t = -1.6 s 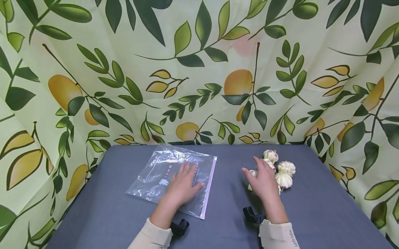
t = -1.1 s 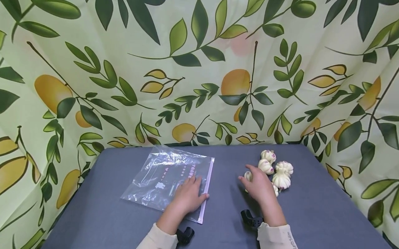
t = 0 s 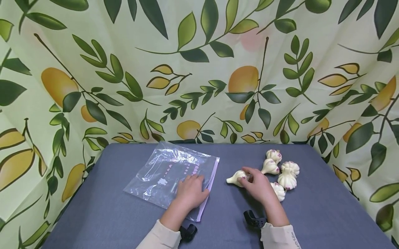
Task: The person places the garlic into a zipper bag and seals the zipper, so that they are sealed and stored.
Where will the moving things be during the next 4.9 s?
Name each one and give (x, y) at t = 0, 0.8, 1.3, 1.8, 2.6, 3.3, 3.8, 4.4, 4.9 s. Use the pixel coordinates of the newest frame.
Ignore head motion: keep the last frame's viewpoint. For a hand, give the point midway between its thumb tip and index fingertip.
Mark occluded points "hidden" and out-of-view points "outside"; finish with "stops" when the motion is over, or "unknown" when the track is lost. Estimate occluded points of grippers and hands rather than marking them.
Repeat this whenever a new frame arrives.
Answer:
clear zipper bag: (175, 178) (174, 179) (175, 179) (177, 179) (180, 178) (188, 178) (193, 181) stops
white garlic bulb: (239, 178) (235, 178) (235, 177) (225, 181) (217, 185) (220, 183) (216, 177) (216, 178) (201, 179)
left hand: (206, 187) (205, 191) (206, 191) (209, 191) (212, 186) (219, 182) (226, 187) (227, 188) (225, 185)
right hand: (244, 175) (240, 176) (237, 177) (227, 182) (219, 187) (221, 184) (221, 182) (221, 181) (218, 182)

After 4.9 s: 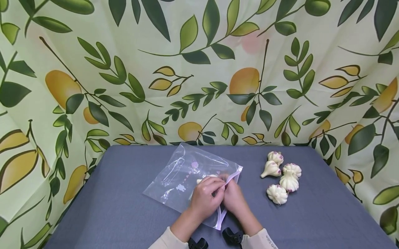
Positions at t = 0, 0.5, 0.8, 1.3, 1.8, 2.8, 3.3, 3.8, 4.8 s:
clear zipper bag: (193, 183) (191, 182) (189, 183) (187, 180) (184, 180) (182, 180) (182, 179) (182, 179) hidden
white garlic bulb: (203, 180) (193, 183) (184, 180) stops
white garlic bulb: (277, 194) (277, 194) (277, 194) (277, 194) (277, 194) (265, 190) (259, 188) (254, 182) (253, 180)
left hand: (226, 187) (225, 186) (223, 185) (220, 183) (217, 180) (214, 179) stops
right hand: (220, 184) (212, 191) (209, 193) (222, 188) (275, 172) (270, 188) (262, 187) (256, 181) (256, 182)

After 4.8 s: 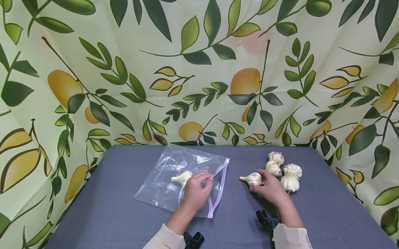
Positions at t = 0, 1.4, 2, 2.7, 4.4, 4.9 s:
white garlic bulb: (253, 180) (245, 176) (226, 181) hidden hidden (175, 185)
right hand: (257, 182) (249, 176) (230, 182) (214, 187) unknown

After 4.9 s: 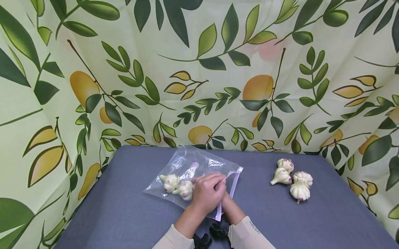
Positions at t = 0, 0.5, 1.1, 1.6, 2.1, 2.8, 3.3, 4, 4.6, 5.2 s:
white garlic bulb: (300, 192) (300, 192) hidden hidden hidden hidden (291, 176) (258, 183) stops

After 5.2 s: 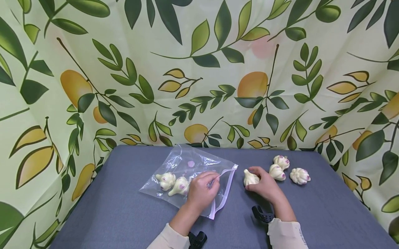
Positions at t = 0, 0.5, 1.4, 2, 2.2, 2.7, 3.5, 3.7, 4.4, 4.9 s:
clear zipper bag: (188, 179) (188, 179) (188, 179) (189, 178) (188, 178) (188, 178) (188, 178) (188, 178) (191, 179) (197, 181)
white garlic bulb: (251, 179) (254, 178) (252, 179) (251, 177) (251, 177) (252, 177) (238, 182) (232, 183) (221, 178) (217, 175)
left hand: (221, 179) (221, 178) (221, 179) (221, 179) (221, 178) (221, 178) (221, 178) (221, 178) (225, 180) (231, 185)
right hand: (251, 180) (252, 178) (253, 175) (253, 178) (253, 177) (255, 176) (241, 181) (234, 183) (222, 180) (223, 177)

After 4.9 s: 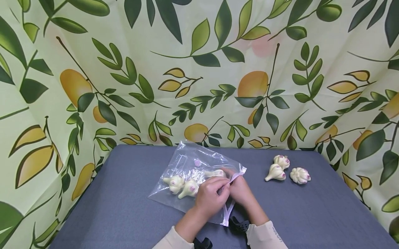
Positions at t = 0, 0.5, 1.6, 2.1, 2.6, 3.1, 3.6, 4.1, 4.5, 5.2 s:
white garlic bulb: (217, 174) (214, 176) (206, 174) (201, 176) (193, 178) stops
left hand: (232, 185) (234, 187) (234, 187) (233, 187) (229, 183) (229, 183) (229, 183) (227, 183) (227, 182) (224, 180)

